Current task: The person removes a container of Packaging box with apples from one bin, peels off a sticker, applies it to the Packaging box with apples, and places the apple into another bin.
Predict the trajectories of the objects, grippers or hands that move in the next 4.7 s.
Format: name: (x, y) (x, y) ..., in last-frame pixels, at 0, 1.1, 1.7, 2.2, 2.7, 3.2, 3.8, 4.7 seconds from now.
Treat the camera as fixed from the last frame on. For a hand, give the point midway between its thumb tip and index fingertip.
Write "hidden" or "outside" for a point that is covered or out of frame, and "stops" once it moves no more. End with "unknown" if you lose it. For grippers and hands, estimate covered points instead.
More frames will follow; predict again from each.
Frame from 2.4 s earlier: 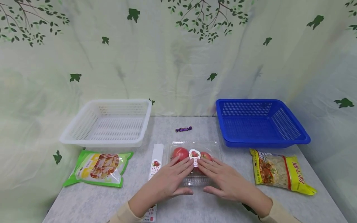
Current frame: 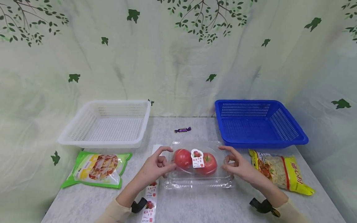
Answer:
clear plastic box with apples: (197, 164) (235, 123) (252, 112) (257, 114) (257, 118) (256, 122) stops
left hand: (170, 158) (207, 118) (228, 104) (233, 108) (233, 113) (234, 117) (234, 118) (227, 107)
right hand: (215, 156) (251, 113) (267, 102) (270, 105) (268, 112) (267, 117) (268, 118) (262, 105)

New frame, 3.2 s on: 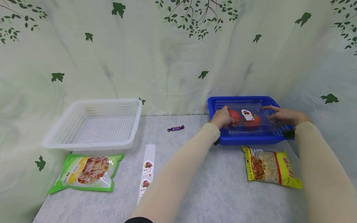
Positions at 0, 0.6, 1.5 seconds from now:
left hand: (226, 115) (227, 116) (219, 105)
right hand: (259, 114) (259, 115) (254, 102)

